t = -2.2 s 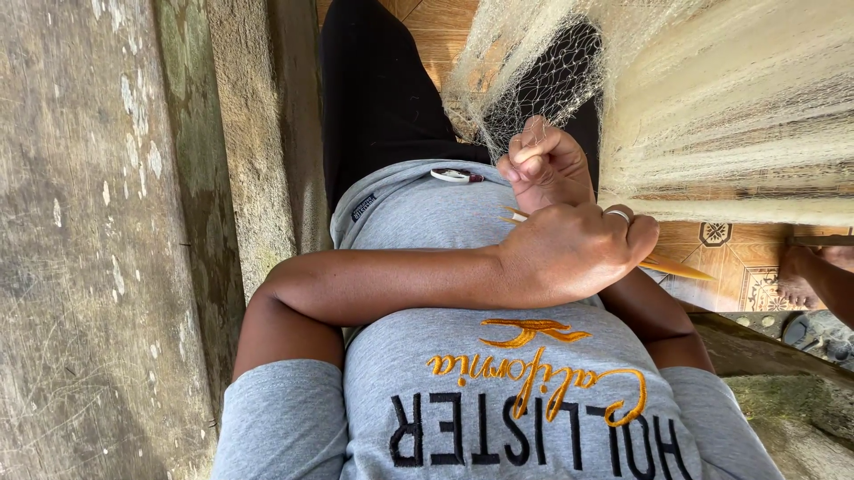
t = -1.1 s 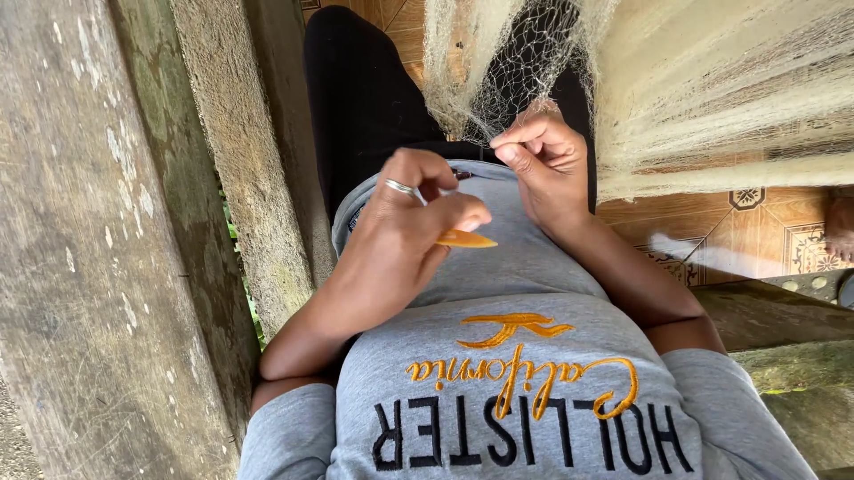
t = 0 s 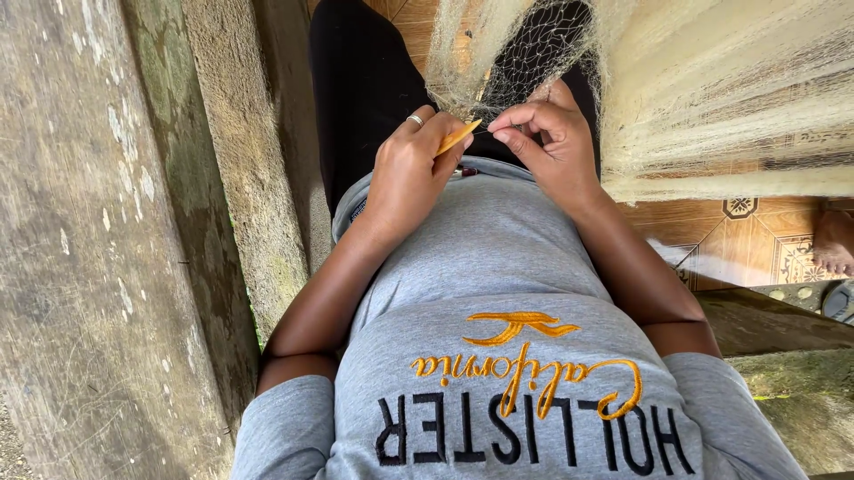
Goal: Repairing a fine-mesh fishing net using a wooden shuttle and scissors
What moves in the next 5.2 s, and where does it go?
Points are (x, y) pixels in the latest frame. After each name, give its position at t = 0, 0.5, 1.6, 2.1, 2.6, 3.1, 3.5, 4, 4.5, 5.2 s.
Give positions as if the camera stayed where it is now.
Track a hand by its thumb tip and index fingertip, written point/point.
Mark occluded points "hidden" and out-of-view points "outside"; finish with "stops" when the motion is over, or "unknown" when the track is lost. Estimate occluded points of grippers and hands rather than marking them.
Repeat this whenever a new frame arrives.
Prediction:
wooden netting shuttle: (447, 143) (449, 131) (453, 127) (455, 129) (455, 131) (456, 131) stops
fine-mesh fishing net: (531, 60) (536, 43) stops
right hand: (496, 128)/(493, 123) (494, 125)/(495, 106) (496, 122)/(498, 104) (491, 126)/(498, 114) (491, 120)/(496, 114) (488, 129)/(492, 122) (491, 128)/(496, 121) (498, 121)/(504, 117) stops

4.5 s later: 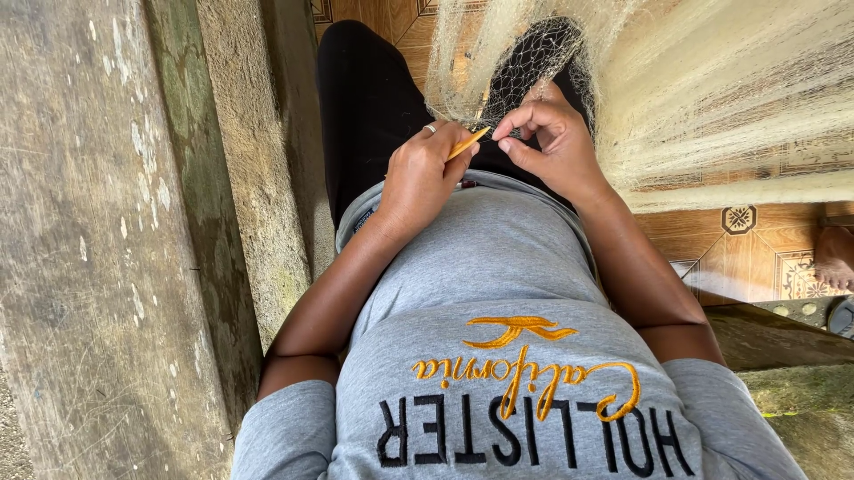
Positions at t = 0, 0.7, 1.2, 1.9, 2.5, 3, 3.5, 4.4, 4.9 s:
wooden netting shuttle: (458, 148) (460, 150) (457, 150) (465, 162) (469, 166) (470, 165) (472, 166) (389, 150) (477, 161)
left hand: (472, 148)/(462, 149) (473, 149)/(468, 153) (471, 150)/(464, 151) (476, 164)/(468, 167) (486, 168)/(477, 168) (484, 166)/(477, 167) (486, 166)/(478, 168) (403, 134)/(425, 119) (467, 177)/(470, 165)
right hand: (499, 139)/(498, 133) (499, 147)/(501, 136) (505, 144)/(498, 141) (506, 144)/(502, 138) (496, 159)/(505, 142) (505, 153)/(510, 141) (508, 148)/(512, 139) (538, 132)/(540, 128) (532, 135)/(530, 133)

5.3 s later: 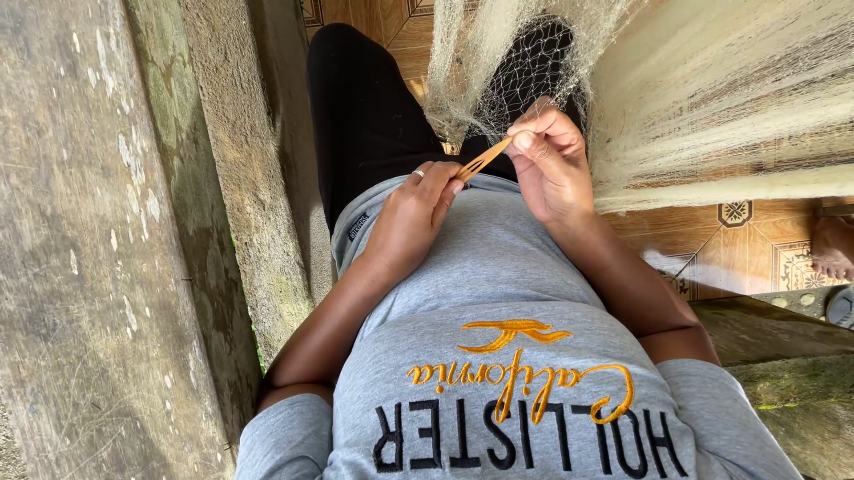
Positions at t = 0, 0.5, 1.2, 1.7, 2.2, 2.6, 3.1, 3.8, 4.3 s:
wooden netting shuttle: (471, 168) (471, 169) (460, 161) (504, 160) (509, 183) (449, 312) (467, 201) (532, 303) (526, 303)
left hand: (460, 183)/(463, 176) (462, 183)/(465, 175) (446, 165)/(455, 152) (482, 174)/(490, 152) (501, 182)/(514, 179) (459, 288)/(495, 298) (488, 223)/(481, 173) (527, 291)/(521, 283) (540, 290)/(531, 279)
right hand: (520, 138)/(520, 133) (510, 143)/(512, 139) (497, 167)/(504, 163) (489, 170)/(495, 172) (487, 172)/(497, 173) (499, 156)/(501, 155) (511, 154)/(510, 151) (499, 165)/(498, 160) (494, 167)/(494, 161)

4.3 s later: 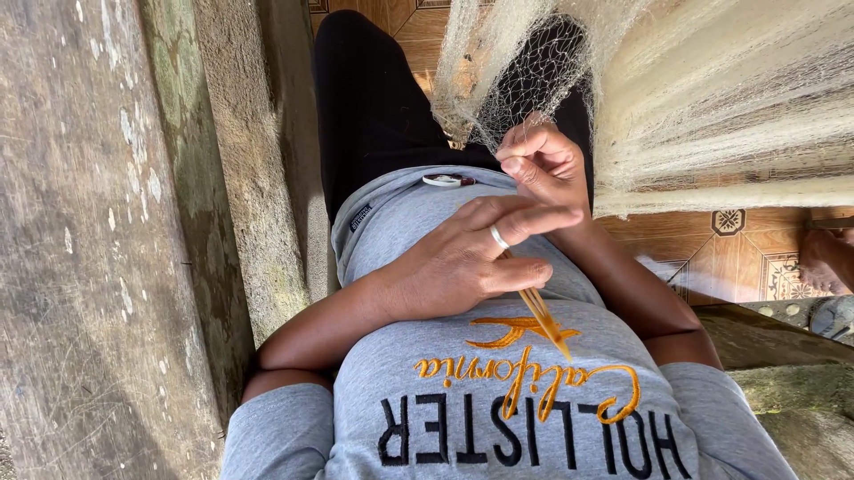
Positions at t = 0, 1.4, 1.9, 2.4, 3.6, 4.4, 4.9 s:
wooden netting shuttle: (534, 301) (526, 242) (477, 139) (470, 135) (469, 129) (475, 134) (476, 149)
fine-mesh fishing net: (536, 72) (543, 66) (535, 72) (535, 79) (535, 89) (531, 103) (531, 107)
left hand: (548, 288)/(540, 278) (530, 244)/(539, 232) (494, 152)/(496, 142) (499, 152)/(499, 140) (494, 157)/(498, 141) (493, 161)/(496, 156) (494, 169)/(495, 158)
right hand: (504, 164)/(504, 157) (519, 142)/(519, 147) (521, 148)/(506, 144) (513, 147)/(502, 149) (510, 151)/(511, 136) (505, 160)/(510, 156) (506, 164)/(510, 164)

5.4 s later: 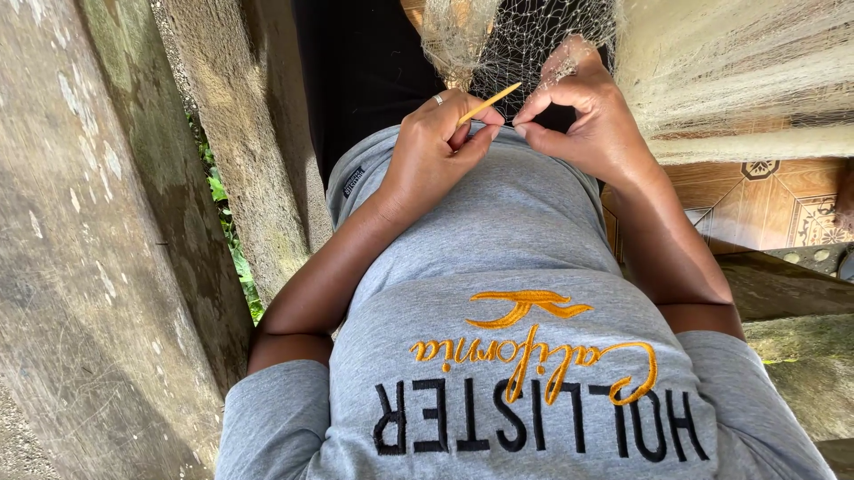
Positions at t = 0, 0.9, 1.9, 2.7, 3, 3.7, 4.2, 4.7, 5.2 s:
wooden netting shuttle: (476, 111) (478, 129) (468, 133) (488, 134) (486, 143) (453, 101) (462, 120) (452, 78) (532, 60)
fine-mesh fishing net: (539, 43) (538, 42) (542, 42) (543, 45) (544, 46) (549, 27) (540, 24) outside outside
left hand: (494, 125)/(495, 125) (493, 131)/(498, 122) (479, 129)/(489, 123) (493, 145)/(477, 133) (484, 151)/(471, 154) (498, 125)/(494, 92) (448, 128)/(462, 84) (457, 98)/(471, 119) (454, 109)/(446, 131)
right hand: (516, 124)/(518, 121) (508, 134)/(515, 120) (510, 130)/(503, 122) (525, 124)/(517, 126) (524, 119)/(526, 127) (552, 95)/(525, 100) (527, 99)/(514, 89) (537, 97)/(526, 60) (577, 26)/(587, 35)

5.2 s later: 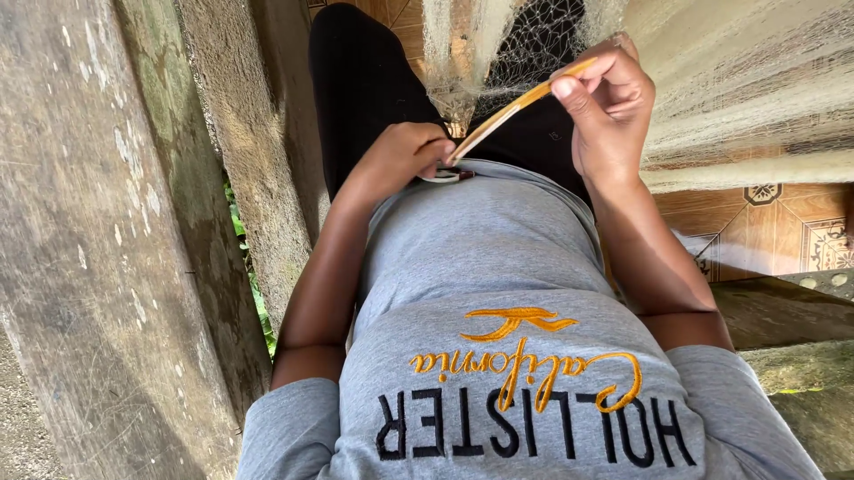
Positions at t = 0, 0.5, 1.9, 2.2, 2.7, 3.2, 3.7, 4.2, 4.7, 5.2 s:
wooden netting shuttle: (518, 105) (488, 128) (461, 146) (465, 125) (446, 110) (462, 112) (461, 129) (488, 147) stops
fine-mesh fishing net: (534, 43) (519, 53) (528, 69) (526, 64) (524, 62) (527, 63) (537, 60) stops
left hand: (453, 147)/(447, 167) (477, 156)/(460, 127) (491, 156)/(477, 135) (499, 129)/(495, 115) (483, 118)/(480, 125) (493, 120)/(488, 120) (469, 142)/(461, 118) (473, 166)/(472, 153) (470, 160)/(469, 147) (464, 158)/(467, 143)
right hand: (554, 77)/(564, 84) (513, 108)/(522, 107) (499, 146)/(492, 144) (495, 141)/(490, 141) (499, 127)/(495, 114) (510, 125)/(511, 116) (527, 127)/(529, 118) (531, 127)/(532, 113) (526, 125)/(528, 111) (521, 129)/(523, 122)

